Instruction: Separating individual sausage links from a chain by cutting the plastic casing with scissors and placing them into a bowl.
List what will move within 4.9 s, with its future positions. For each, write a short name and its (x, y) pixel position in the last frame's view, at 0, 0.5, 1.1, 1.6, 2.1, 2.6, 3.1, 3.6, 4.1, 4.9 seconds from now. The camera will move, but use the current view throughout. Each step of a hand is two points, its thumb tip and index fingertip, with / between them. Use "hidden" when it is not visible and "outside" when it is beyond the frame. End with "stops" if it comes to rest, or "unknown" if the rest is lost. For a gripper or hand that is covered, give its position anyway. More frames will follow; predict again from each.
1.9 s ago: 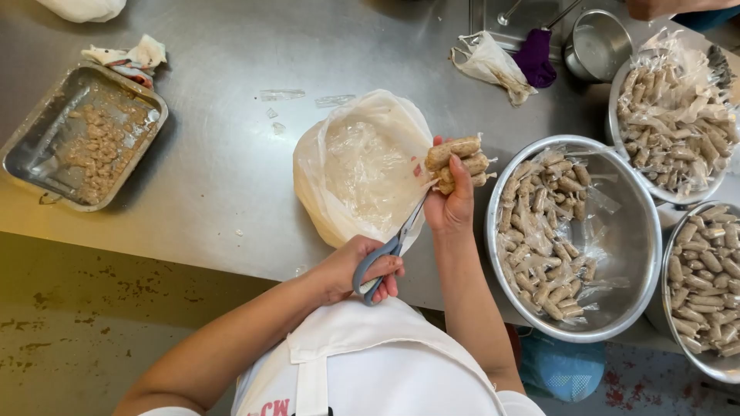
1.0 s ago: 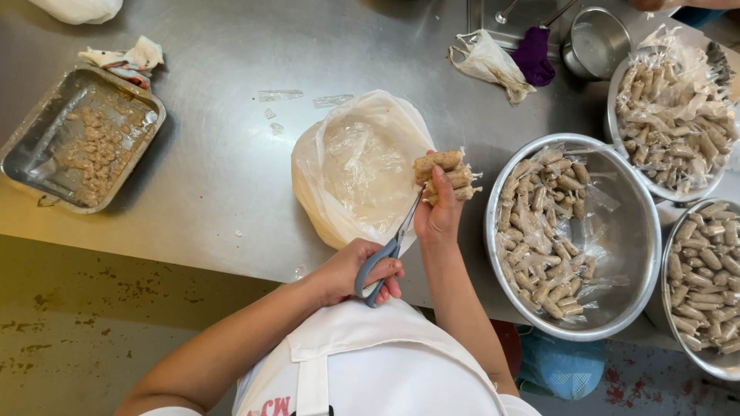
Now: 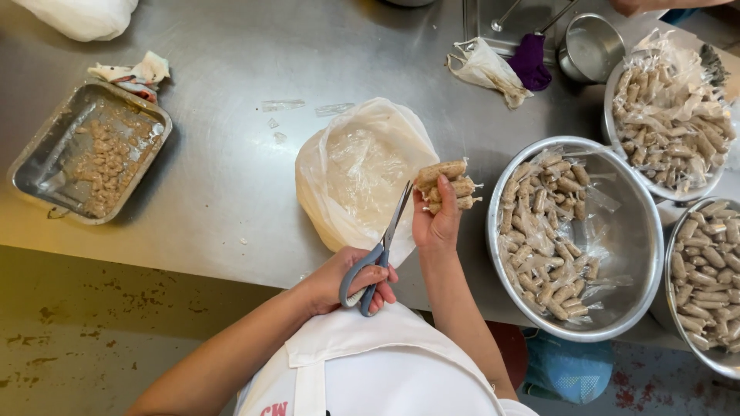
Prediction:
blue-gray handled scissors: (383, 246) (340, 226) (463, 214) (483, 221) (485, 236) (488, 231) (487, 241) (449, 256) (378, 253) (348, 250)
bunch of sausage links: (446, 187) (461, 204) hidden hidden hidden hidden hidden hidden hidden hidden
bunch of sausage links: hidden hidden hidden (620, 225) (606, 208) (617, 209) (582, 223) (517, 194) (439, 191) (406, 182)
left hand: (392, 270)/(392, 281) (346, 242)/(352, 255) (475, 227)/(464, 238) (495, 237)/(486, 243) (497, 246)/(491, 252) (502, 248)/(495, 252) (498, 259)/(490, 261) (461, 284)/(437, 274) (384, 282)/(367, 281) (352, 275)/(350, 285)
right hand: (441, 177)/(453, 171) (458, 199)/(463, 195) (667, 259)/(678, 258) (613, 230)/(626, 222) (592, 202)/(608, 210) (603, 210)/(606, 204) (582, 231)/(583, 228) (507, 217)/(509, 191) (442, 205)/(435, 183) (410, 198)/(416, 172)

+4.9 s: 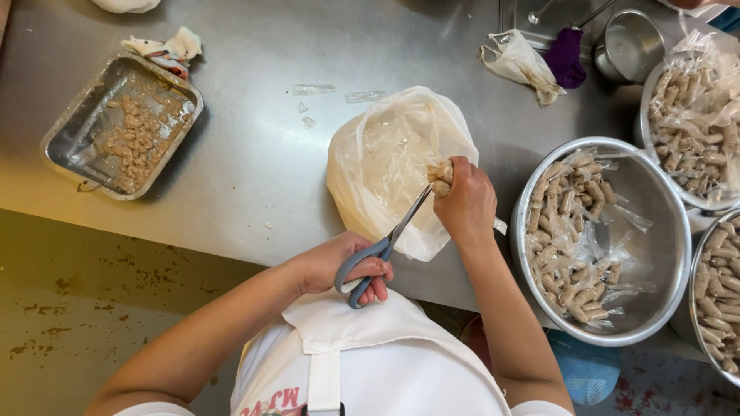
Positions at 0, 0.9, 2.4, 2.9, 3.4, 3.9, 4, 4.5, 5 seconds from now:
blue-gray handled scissors: (387, 244) (393, 241) (433, 245) (428, 247) (425, 244) (412, 238) (412, 238) (396, 233) (402, 231)
bunch of sausage links: (442, 177) (448, 194) (486, 173) (486, 173) (480, 176) (465, 183) stops
left hand: (391, 270)/(387, 280) (394, 268)/(387, 267) (438, 275)/(433, 280) (436, 273)/(431, 283) (435, 265)/(432, 278) (421, 251)/(420, 266) (423, 255)/(423, 270) (406, 248)/(406, 262) (407, 247)/(409, 262)
right hand: (445, 193)/(453, 167) (455, 191)/(448, 180) (479, 168)/(484, 151) (486, 167)/(480, 152) (481, 171)/(478, 154) (463, 178)/(462, 162) (463, 178)/(461, 164) (464, 173)/(463, 156) (461, 172)/(460, 156)

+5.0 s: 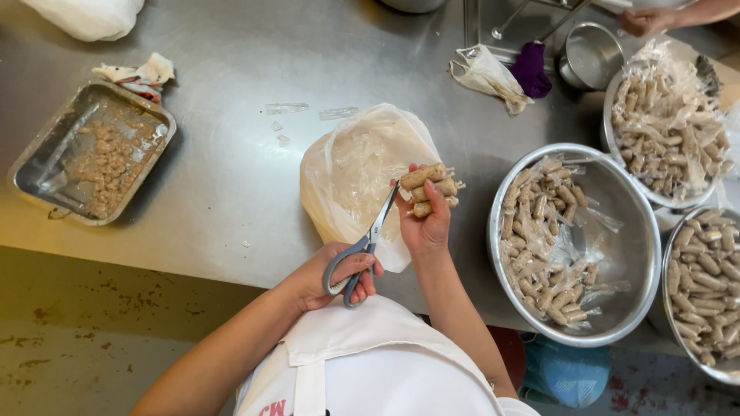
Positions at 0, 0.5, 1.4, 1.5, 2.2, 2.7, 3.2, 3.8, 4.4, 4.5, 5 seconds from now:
blue-gray handled scissors: (369, 242) (366, 240) (471, 225) (476, 223) (478, 229) (492, 230) (494, 236) (482, 248) (418, 257) (400, 254) (374, 251)
bunch of sausage links: (429, 188) (443, 199) hidden hidden hidden hidden hidden hidden hidden hidden hidden
bunch of sausage links: hidden hidden hidden (566, 256) (571, 199) (579, 210) (584, 189) (598, 209) (481, 205) (463, 203) (428, 205)
left hand: (374, 257)/(377, 272) (372, 253)/(371, 272) (480, 236)/(472, 247) (485, 235)/(476, 245) (489, 240)/(481, 250) (504, 245)/(495, 252) (506, 249)/(498, 256) (492, 264)/(486, 267) (420, 284)/(406, 283) (403, 281)/(391, 282) (379, 277)/(362, 274)
right hand: (427, 181)/(426, 166) (447, 191)/(445, 183) (583, 270)/(581, 276) (567, 263)/(572, 259) (570, 211)/(572, 202) (575, 223)/(583, 216) (579, 199)/(593, 191) (579, 217)/(594, 210) (469, 226)/(475, 206) (457, 222)/(466, 204) (428, 224)/(432, 206)

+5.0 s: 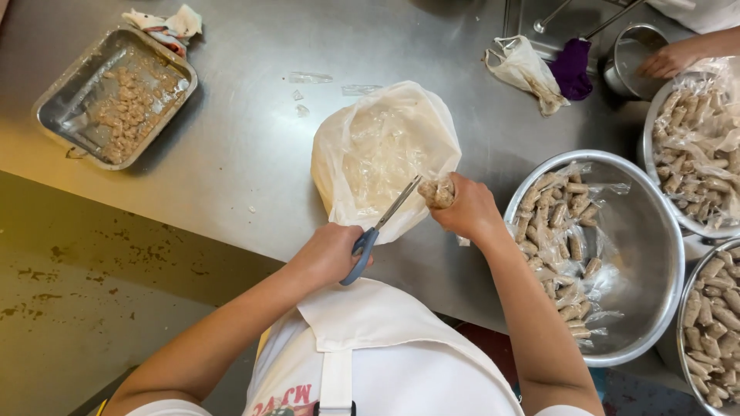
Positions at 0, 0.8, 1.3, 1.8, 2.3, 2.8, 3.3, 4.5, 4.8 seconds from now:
blue-gray handled scissors: (373, 232) (373, 244) (372, 241) (377, 241) (377, 239) (363, 215) (409, 245) (397, 235) (393, 223)
bunch of sausage links: (437, 192) (436, 192) (434, 189) (430, 197) (429, 201) (446, 185) (484, 148) (481, 153) (474, 156)
left hand: (374, 259)/(358, 255) (368, 270)/(352, 266) (369, 272)/(369, 272) (374, 269)/(372, 272) (375, 266)/(373, 272) (366, 239)/(362, 248) (415, 272)/(410, 284) (405, 259)/(401, 274) (402, 242)/(397, 257)
right hand: (434, 212)/(442, 194) (452, 198)/(452, 190) (450, 196)/(450, 192) (443, 198)/(439, 191) (444, 199)/(439, 192) (442, 188)/(443, 175) (478, 139)/(489, 124) (478, 146)/(480, 135) (470, 144)/(468, 139)

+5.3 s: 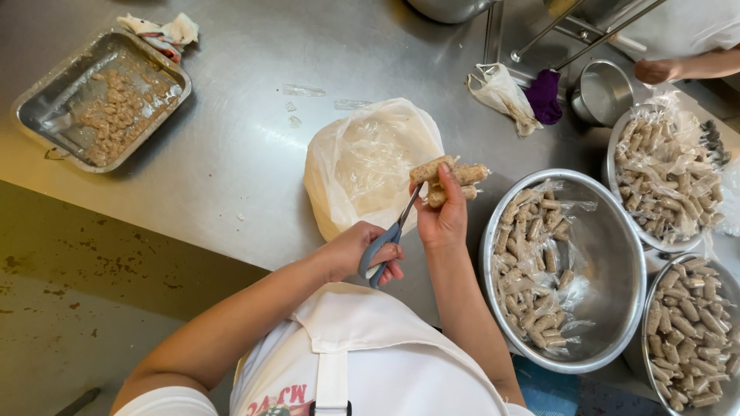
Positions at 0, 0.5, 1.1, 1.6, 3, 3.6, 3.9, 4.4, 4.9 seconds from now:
blue-gray handled scissors: (394, 231) (385, 239) (349, 216) (378, 167) (256, 199) (378, 158) (355, 134) (419, 160) (446, 186)
bunch of sausage links: (449, 180) (452, 185) (567, 278) hidden hidden hidden hidden hidden hidden
bunch of sausage links: hidden hidden hidden hidden hidden hidden (574, 275) (561, 251) (554, 250)
left hand: (405, 251)/(399, 261) (394, 255)/(396, 269) (348, 232)/(355, 240) (387, 187)/(385, 195) (242, 221)/(240, 196) (370, 179)/(379, 152) (367, 167)/(364, 133) (430, 181)/(423, 151) (454, 205)/(445, 183)
right hand: (442, 165)/(445, 165) (444, 169)/(459, 170) (580, 273)/(576, 272) (697, 288)/outside (333, 231)/(322, 220) (446, 206)/(445, 187) (567, 281)/(564, 275) (560, 261)/(562, 256) (549, 270)/(562, 245)

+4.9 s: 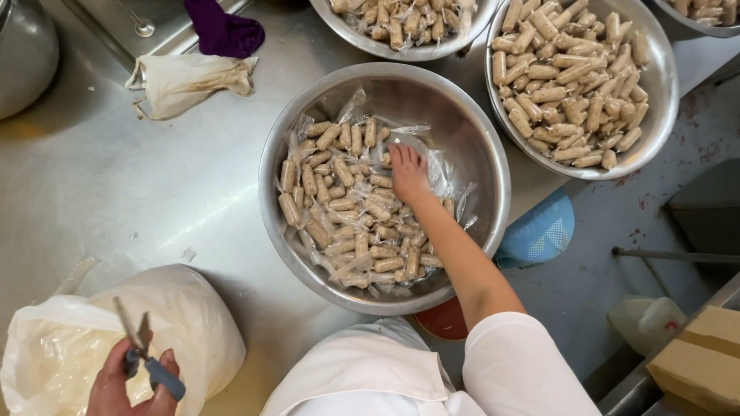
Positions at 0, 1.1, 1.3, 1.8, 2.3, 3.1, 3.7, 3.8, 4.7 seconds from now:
blue-gray handled scissors: (141, 352) (163, 346) (201, 323) (195, 281) (182, 321) (194, 415) outside outside outside
bunch of sausage links: (390, 157) (438, 111) (401, 138) (346, 167) (385, 124) (226, 271) (150, 372) (149, 375) (151, 383)
left hand: (170, 356)/(149, 336) (176, 347)/(147, 335) (215, 331)/(188, 308) (240, 288)/(208, 272) (218, 323)/(197, 310) outside outside outside outside
right hand: (405, 178)/(391, 146) (427, 107)/(427, 99) (388, 146)/(388, 133) (341, 202)/(338, 178) (378, 133)/(388, 122) (225, 307)/(206, 266) (171, 404)/(145, 365) (168, 407)/(147, 366) (166, 415)/(149, 372)

